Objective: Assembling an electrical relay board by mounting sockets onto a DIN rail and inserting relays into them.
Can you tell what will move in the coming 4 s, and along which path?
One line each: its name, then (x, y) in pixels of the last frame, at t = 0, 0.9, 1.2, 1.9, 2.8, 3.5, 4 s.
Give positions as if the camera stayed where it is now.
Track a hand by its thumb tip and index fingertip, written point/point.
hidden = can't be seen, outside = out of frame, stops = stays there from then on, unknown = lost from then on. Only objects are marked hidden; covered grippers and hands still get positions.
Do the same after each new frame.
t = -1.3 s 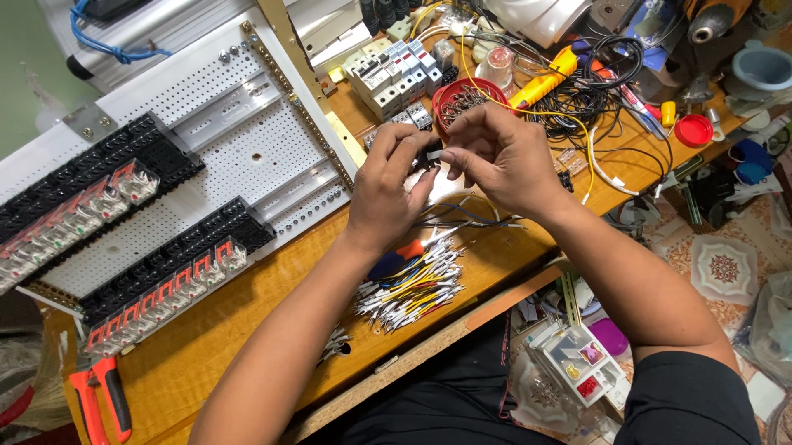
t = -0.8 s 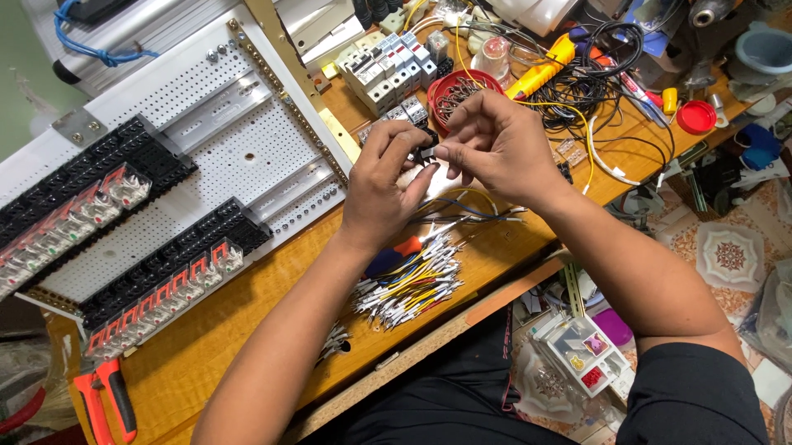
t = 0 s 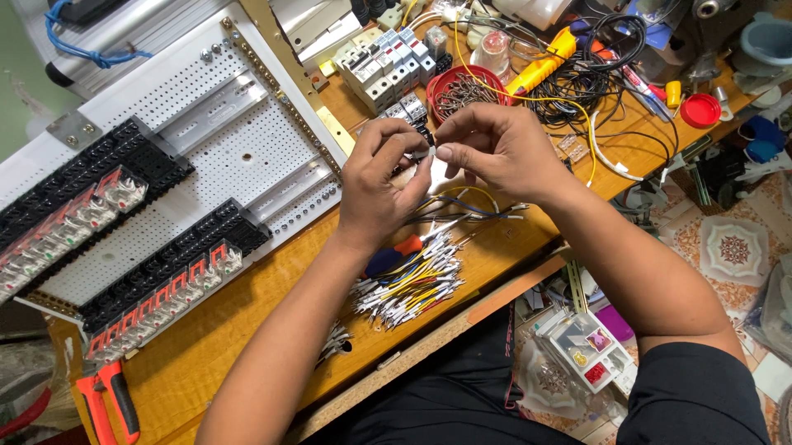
left hand: (429, 156)/(425, 148) (427, 155)/(428, 153) (433, 156)/(433, 147) (433, 161)/(434, 152) (420, 152)/(423, 148) (421, 157)/(418, 158) (418, 158)/(414, 162)

